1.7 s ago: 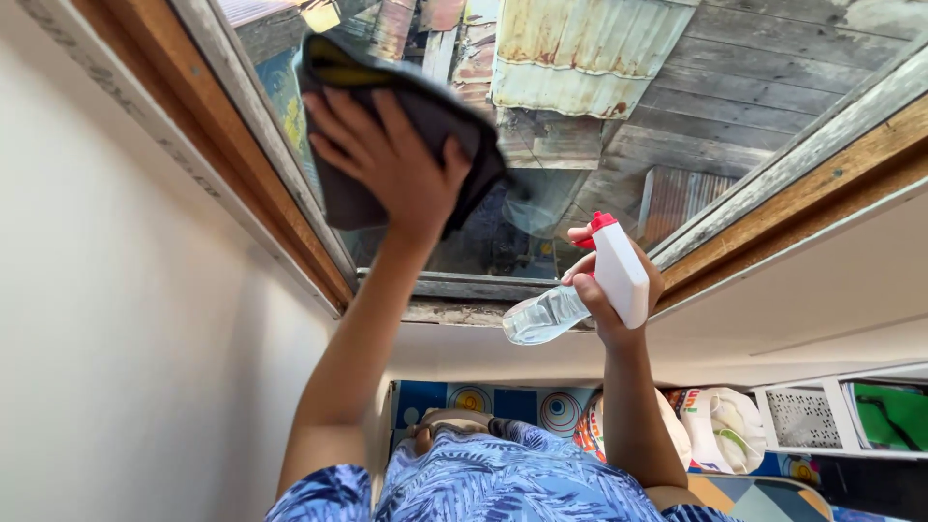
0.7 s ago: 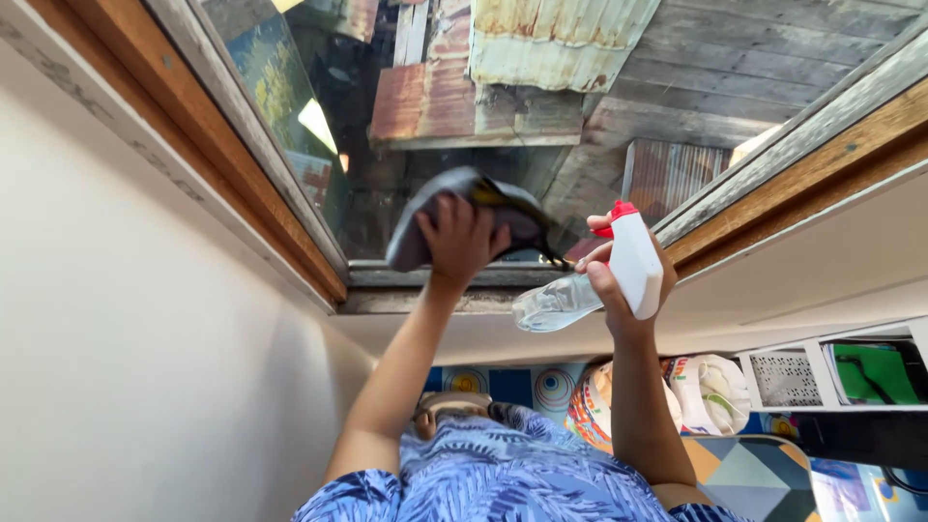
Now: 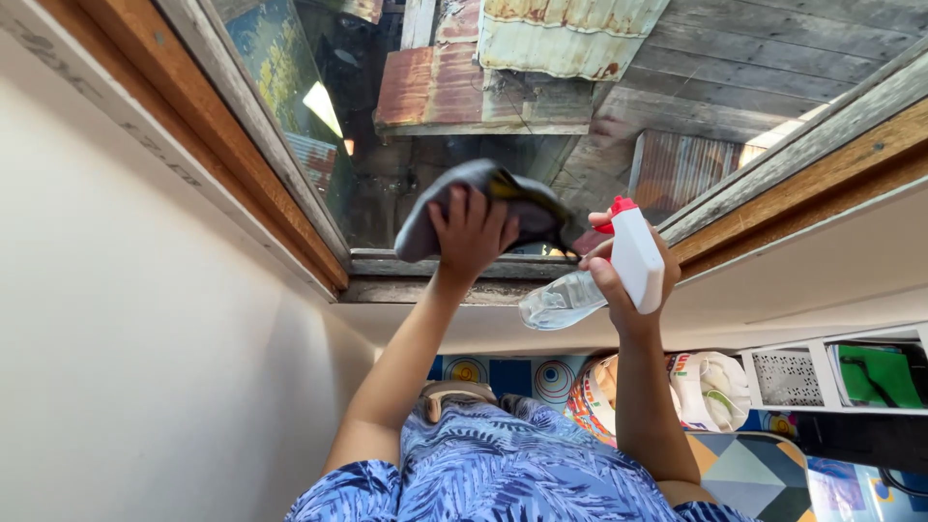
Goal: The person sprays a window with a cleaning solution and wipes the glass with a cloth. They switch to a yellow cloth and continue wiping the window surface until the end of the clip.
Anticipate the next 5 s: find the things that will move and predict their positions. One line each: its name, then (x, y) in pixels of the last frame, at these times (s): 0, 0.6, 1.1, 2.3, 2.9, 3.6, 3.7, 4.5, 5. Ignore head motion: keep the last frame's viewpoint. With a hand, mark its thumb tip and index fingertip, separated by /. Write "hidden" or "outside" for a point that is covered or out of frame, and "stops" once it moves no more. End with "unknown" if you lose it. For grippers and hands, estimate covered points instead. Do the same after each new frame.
yellow and grey cloth: (483, 209) (406, 181) (373, 200) (396, 242) (423, 252) (439, 262) (441, 263) (418, 296) (438, 303)
clear spray bottle with white and red head: (606, 277) (567, 283) (546, 292) (533, 289) (533, 288) (527, 322) stops
left hand: (514, 219)/(495, 198) (440, 189)/(391, 152) (418, 201)/(360, 178) (407, 242)/(382, 231) (403, 251)/(403, 255) (422, 255)/(417, 258) (429, 257)/(423, 260) (411, 305)/(415, 294) (356, 300)/(343, 274)
right hand: (592, 258)/(605, 217) (566, 262)/(576, 216) (549, 264)/(557, 219) (529, 259)/(539, 239) (514, 271)/(547, 249) (557, 300)/(602, 261) (583, 289)/(620, 264) (448, 305)/(445, 296) (508, 228)/(499, 218)

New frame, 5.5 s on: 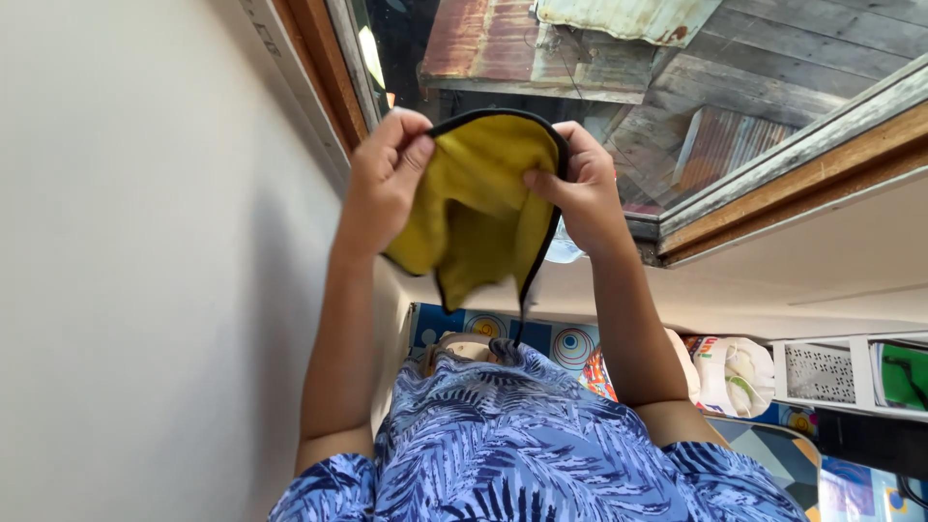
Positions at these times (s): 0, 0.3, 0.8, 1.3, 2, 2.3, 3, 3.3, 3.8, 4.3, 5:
yellow and grey cloth: (476, 203) (475, 189) (495, 220) (516, 180) (445, 201) (440, 199) (459, 204) (487, 194) (484, 194) (479, 218) (487, 225)
left hand: (430, 139)/(440, 142) (432, 118)/(437, 127) (405, 153)/(411, 140) (460, 264)/(459, 238) (321, 180)/(344, 188) (311, 177)/(333, 180) (338, 185)/(324, 169) (342, 194)/(309, 159) (340, 179)/(337, 190) (422, 175)/(409, 184) (493, 214)/(487, 181)
right hand: (525, 175)/(540, 143) (539, 168)/(527, 156) (523, 175)/(514, 152) (580, 170)/(540, 124) (547, 222)/(565, 136) (569, 221)/(593, 114) (595, 187)/(607, 118) (629, 141)/(631, 127) (641, 123)/(635, 125) (537, 180)/(538, 166) (509, 212)/(498, 165)

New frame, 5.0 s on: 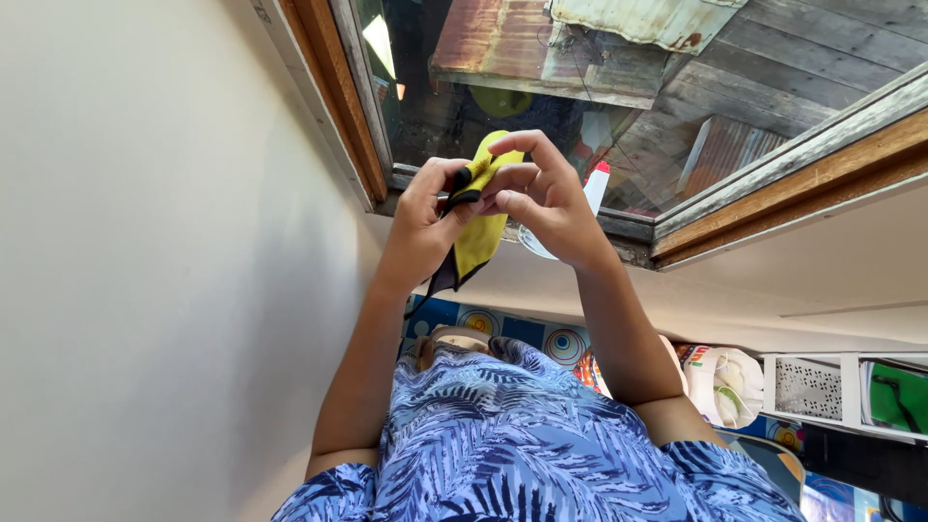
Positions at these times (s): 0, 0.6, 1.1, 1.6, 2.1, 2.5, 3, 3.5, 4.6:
yellow and grey cloth: (476, 210) (474, 206) (466, 203) (479, 122) (512, 85) (527, 53) (523, 67) (555, 76) (564, 87)
clear spray bottle with white and red head: (583, 212) (583, 212) (583, 212) (583, 212) (583, 212) (583, 212) (575, 199) (582, 195) (617, 196)
left hand: (481, 199)/(477, 166) (472, 186)/(470, 159) (436, 166)/(432, 138) (514, 174)/(509, 135) (546, 127)/(548, 84) (571, 98)/(577, 39) (567, 102)/(556, 46) (597, 117)/(595, 69) (611, 121)/(628, 77)
right hand: (498, 199)/(490, 151) (487, 196)/(482, 138) (496, 172)/(488, 149) (513, 122)/(510, 97) (579, 98)/(590, 57) (630, 139)/(621, 128) (562, 203)/(583, 163) (544, 226)/(615, 173) (591, 193)/(620, 157)

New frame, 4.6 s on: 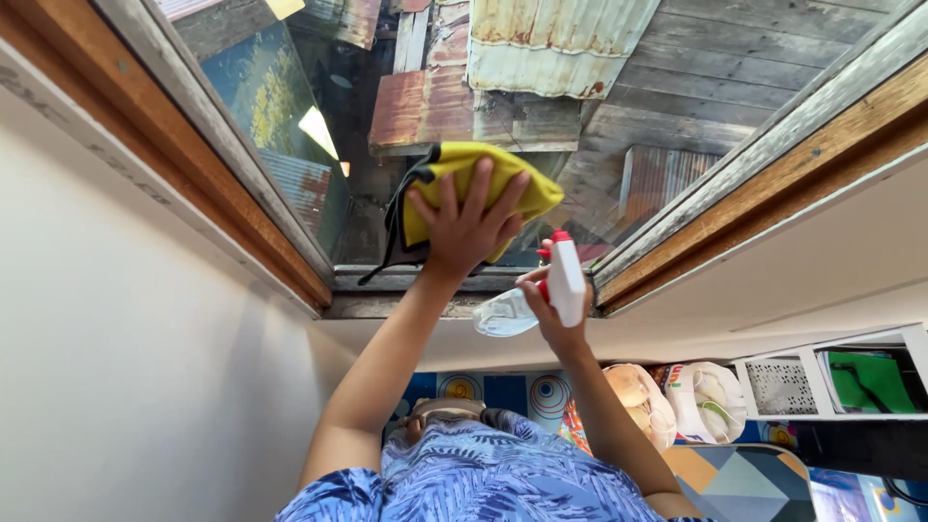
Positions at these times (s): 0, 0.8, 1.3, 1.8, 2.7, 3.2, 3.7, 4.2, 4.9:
yellow and grey cloth: (471, 196) (487, 203) (429, 201) (470, 168) (344, 166) (422, 220) (363, 181) (436, 212) (422, 224)
clear spray bottle with white and red head: (536, 296) (585, 286) (591, 291) (584, 293) (510, 311) (536, 315) (539, 314) stops
left hand: (521, 217)/(525, 180) (535, 219)/(534, 177) (483, 200)/(444, 158) (523, 185)/(525, 138) (422, 186)/(370, 128) (469, 226)/(454, 191) (423, 189)/(388, 138) (483, 224)/(480, 190) (465, 223)/(440, 189)
right hand: (520, 281)/(538, 244) (569, 273)/(591, 228) (572, 277)/(590, 235) (569, 277)/(592, 236) (502, 295)/(514, 272) (522, 301)/(535, 264) (527, 299)/(538, 264) (527, 301)/(542, 256) (522, 297)/(532, 268)

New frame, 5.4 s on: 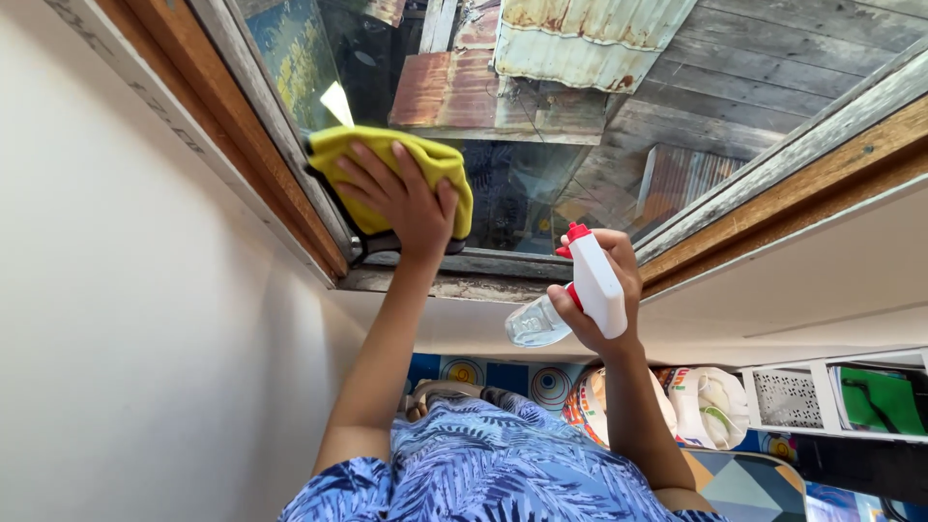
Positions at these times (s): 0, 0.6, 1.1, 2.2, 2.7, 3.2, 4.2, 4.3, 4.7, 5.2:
yellow and grey cloth: (394, 181) (410, 125) (363, 190) (371, 207) (375, 210) (432, 124) (536, 173) (499, 187) (576, 122) (491, 171)
clear spray bottle with white and red head: (573, 297) (593, 290) (551, 296) (515, 290) (544, 296) (586, 287) (673, 293) (668, 302) (688, 296) (653, 294)
left hand: (444, 177)/(394, 145) (477, 140)/(437, 81) (408, 186)/(359, 147) (415, 206)/(398, 175) (416, 208)/(382, 179) (498, 151)/(478, 95) (586, 196)/(580, 148) (557, 209)/(545, 160) (646, 162)/(645, 90) (542, 190)/(521, 129)
right hand: (552, 283)/(565, 241) (576, 274)/(598, 234) (525, 286)/(535, 244) (489, 284)/(501, 234) (526, 276)/(539, 239) (566, 272)/(586, 232) (655, 276)/(682, 232) (654, 283)/(674, 240) (667, 280)/(695, 235) (631, 278)/(653, 234)

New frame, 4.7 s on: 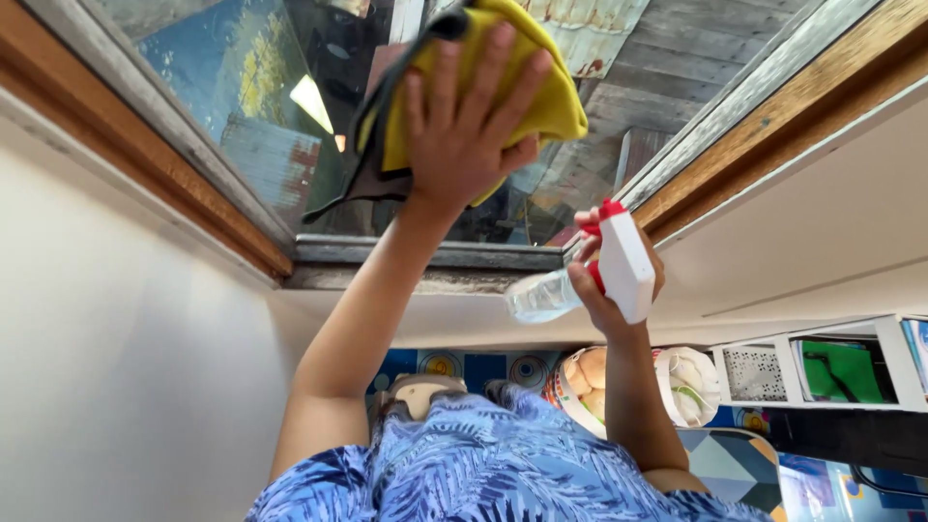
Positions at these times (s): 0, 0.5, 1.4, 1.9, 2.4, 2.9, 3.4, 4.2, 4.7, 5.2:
yellow and grey cloth: (471, 101) (397, 157) (390, 202) (321, 131) (288, 171) (241, 151) (305, 159) (281, 170) (280, 209) (276, 211)
clear spray bottle with white and red head: (594, 277) (563, 276) (530, 278) (510, 267) (451, 271) (416, 258) (409, 265) (429, 280) (410, 284) (384, 268)
left hand: (548, 141)/(534, 65) (454, 174)/(424, 112) (435, 215)/(395, 174) (389, 147)/(301, 103) (340, 177)/(260, 142) (295, 164)/(208, 117) (356, 168)/(299, 123) (327, 173)/(276, 130) (315, 205)/(269, 173) (298, 205)/(260, 173)
right hand: (574, 261)/(599, 214) (541, 262)/(561, 215) (506, 267)/(518, 223) (488, 262)/(497, 222) (426, 267)/(428, 224) (392, 256)/(396, 219) (385, 263)/(390, 240) (406, 278)/(407, 243) (385, 285)/(387, 250) (360, 264)/(363, 217)

